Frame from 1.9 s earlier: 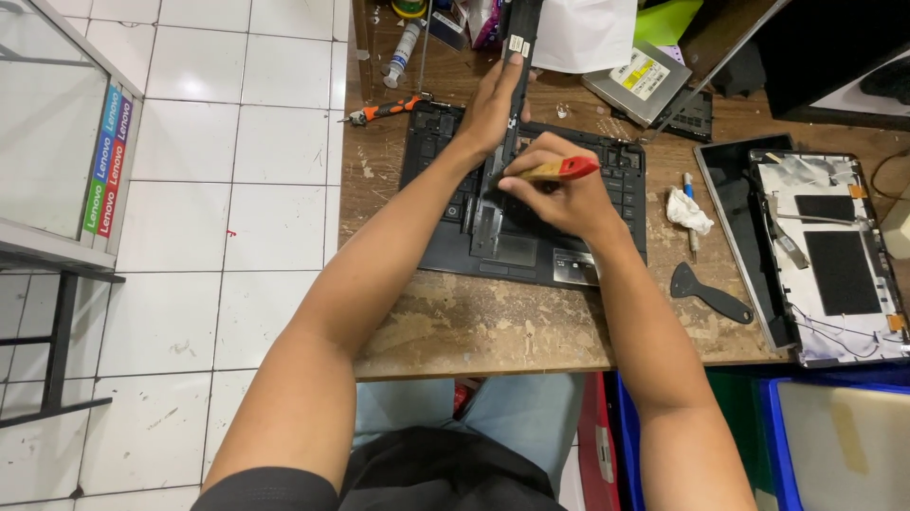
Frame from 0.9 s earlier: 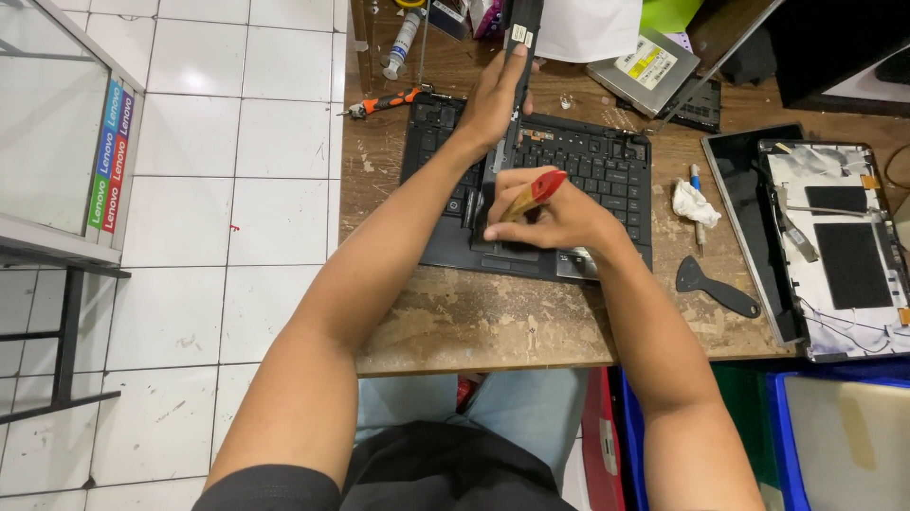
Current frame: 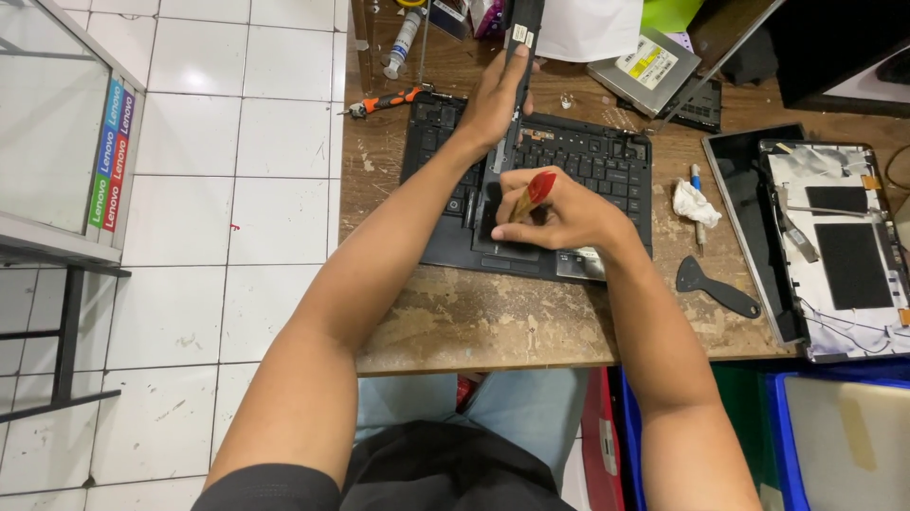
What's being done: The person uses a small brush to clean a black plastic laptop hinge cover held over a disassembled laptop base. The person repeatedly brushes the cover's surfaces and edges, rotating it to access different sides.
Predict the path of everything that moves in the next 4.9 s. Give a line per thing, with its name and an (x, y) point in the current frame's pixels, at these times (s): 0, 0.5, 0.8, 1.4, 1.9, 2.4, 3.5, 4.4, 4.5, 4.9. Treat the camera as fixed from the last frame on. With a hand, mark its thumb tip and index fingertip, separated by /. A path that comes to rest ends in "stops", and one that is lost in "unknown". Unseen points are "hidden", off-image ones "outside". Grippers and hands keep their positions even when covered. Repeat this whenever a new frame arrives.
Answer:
black plastic hinge cover: (509, 124) (510, 125) (522, 127) (536, 160) (535, 165) (533, 167) (535, 171) (532, 168) stops
small wooden brush with red tip: (525, 204) (548, 169) (593, 139) (666, 97) (668, 100) (657, 109) (671, 108) (658, 106) (640, 112) (642, 104)
left hand: (521, 48)/(539, 72) (517, 47)/(542, 73) (529, 53)/(562, 79) (573, 127)/(587, 123) (565, 151)/(583, 146) (563, 153)/(584, 147) (565, 158)/(565, 160) (563, 152)/(581, 143) (561, 149)/(583, 137) (562, 146)/(572, 142)
right hand: (491, 236)/(504, 235) (504, 179)/(514, 168) (541, 127)/(553, 120) (628, 74)/(638, 76) (620, 83)/(630, 85) (605, 103)/(612, 110) (623, 86)/(627, 88) (619, 82)/(626, 83) (599, 97)/(608, 90) (603, 90)/(611, 91)

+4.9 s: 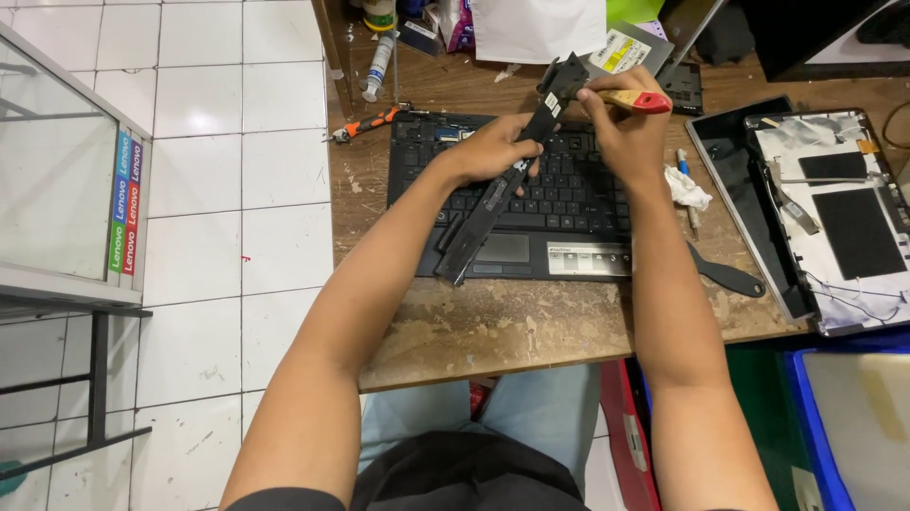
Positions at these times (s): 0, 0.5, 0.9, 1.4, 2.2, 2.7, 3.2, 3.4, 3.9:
black plastic hinge cover: (518, 169) (512, 164) (508, 164) (509, 163) (506, 164) (509, 164) (510, 150) (510, 142) (520, 145)
small wooden brush with red tip: (620, 98) (606, 109) (603, 116) (611, 99) (635, 88) (624, 97) (633, 97) (636, 102) (649, 101)
left hand: (547, 148)/(556, 143) (546, 110)/(553, 130) (548, 101)/(552, 110) (550, 102)/(553, 112) (538, 92)/(554, 120) (538, 91)/(555, 120) (523, 97)/(539, 119) (529, 97)/(538, 108) (535, 113)/(547, 105)
right hand: (580, 89)/(588, 89) (555, 123)/(565, 122) (552, 128)/(560, 124) (561, 95)/(565, 89) (597, 75)/(596, 76) (573, 92)/(575, 89) (579, 89)/(579, 93) (588, 90)/(588, 95) (593, 92)/(590, 92)

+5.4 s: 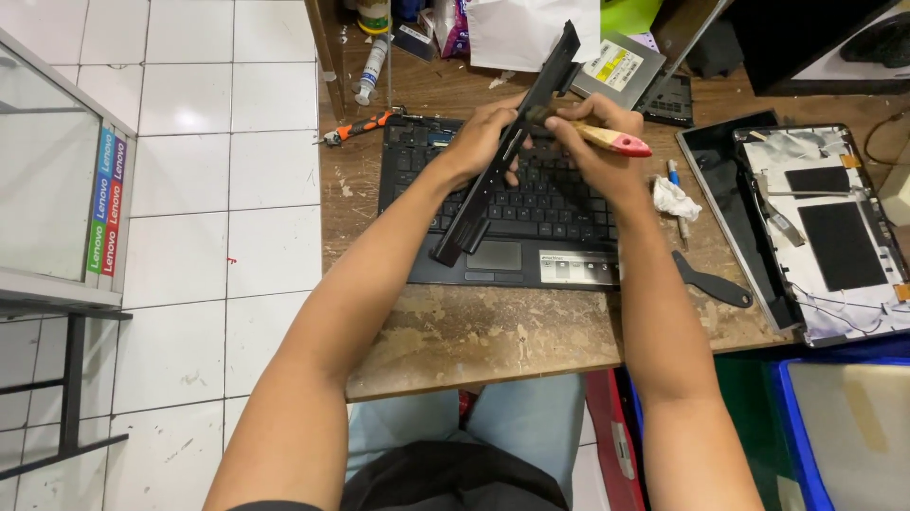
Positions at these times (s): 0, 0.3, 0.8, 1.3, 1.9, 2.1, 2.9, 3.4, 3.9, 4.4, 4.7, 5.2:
small wooden brush with red tip: (594, 135) (574, 168) (572, 171) (575, 165) (553, 183) (575, 160) (540, 212) (529, 216) (531, 206) (537, 198) (519, 222) (520, 221)
right hand: (545, 123)/(554, 118) (522, 175)/(531, 171) (520, 179)/(531, 177) (523, 170)/(542, 175) (503, 199)/(521, 200) (522, 158)/(539, 167) (483, 234)/(515, 233) (473, 236)/(510, 240) (479, 223)/(527, 222) (484, 214)/(533, 212) (468, 246)/(511, 242) (468, 246)/(512, 238)

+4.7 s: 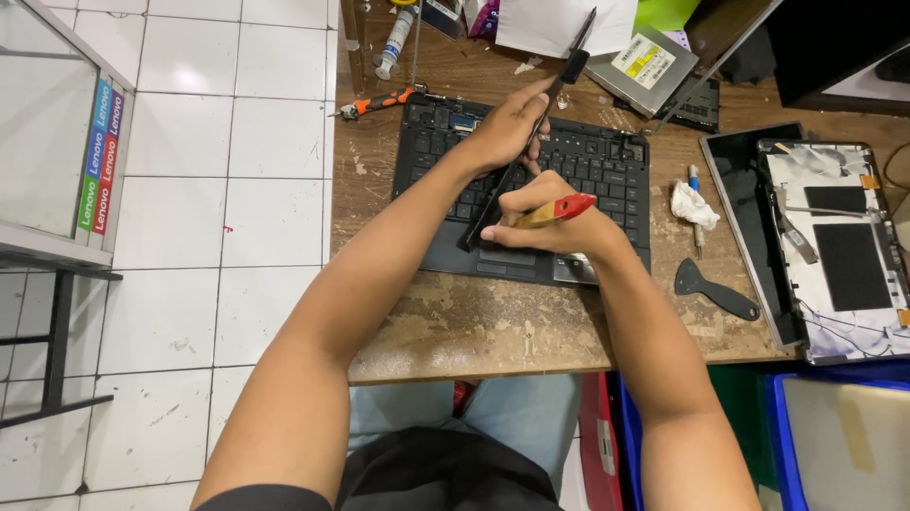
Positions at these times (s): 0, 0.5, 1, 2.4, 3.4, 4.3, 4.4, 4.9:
small wooden brush with red tip: (539, 216) (540, 216) (561, 198) (555, 194) (597, 145) (592, 151) (601, 143) (605, 142)
left hand: (545, 94)/(560, 71) (543, 94)/(560, 70) (544, 96)/(561, 77) (538, 89)/(560, 77) (545, 101)/(569, 92) (544, 103)/(570, 114) (547, 103)/(572, 105) (548, 100)/(572, 102)
right hand: (483, 237)/(529, 236) (484, 236)/(530, 232) (500, 195)/(536, 213) (500, 183)/(540, 202) (545, 120)/(565, 144) (538, 131)/(560, 150) (550, 116)/(570, 136) (550, 118)/(568, 140)

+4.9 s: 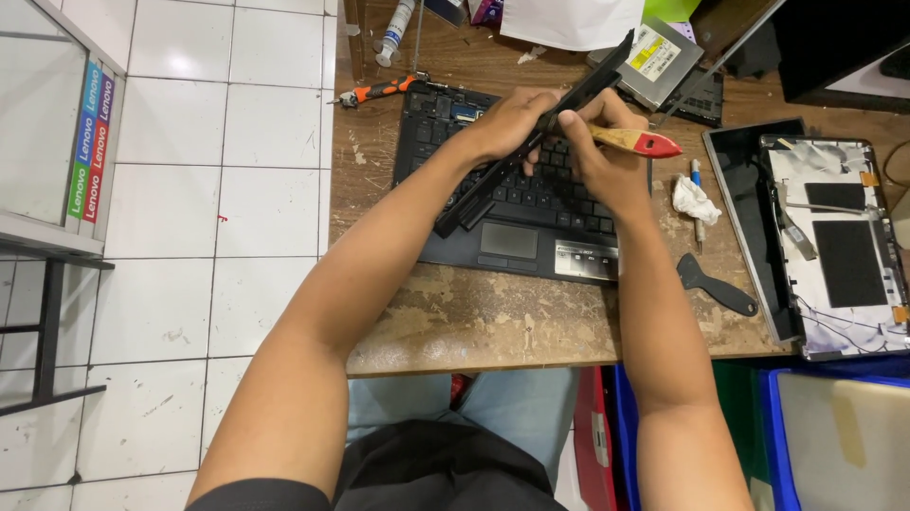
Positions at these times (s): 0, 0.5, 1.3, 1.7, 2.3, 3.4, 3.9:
small wooden brush with red tip: (616, 138) (625, 131) (609, 138) (615, 129) (606, 135) (630, 122) (648, 115)
left hand: (558, 93)/(581, 95) (564, 91)/(577, 109) (563, 87)/(573, 117) (564, 85)/(570, 82) (564, 86)/(576, 94) (568, 118)/(576, 95) (565, 120)/(582, 98)
right hand: (560, 112)/(578, 135) (573, 102)/(583, 121) (562, 106)/(575, 126) (576, 91)/(587, 114) (572, 95)/(583, 120) (593, 83)/(597, 106) (612, 73)/(612, 96)

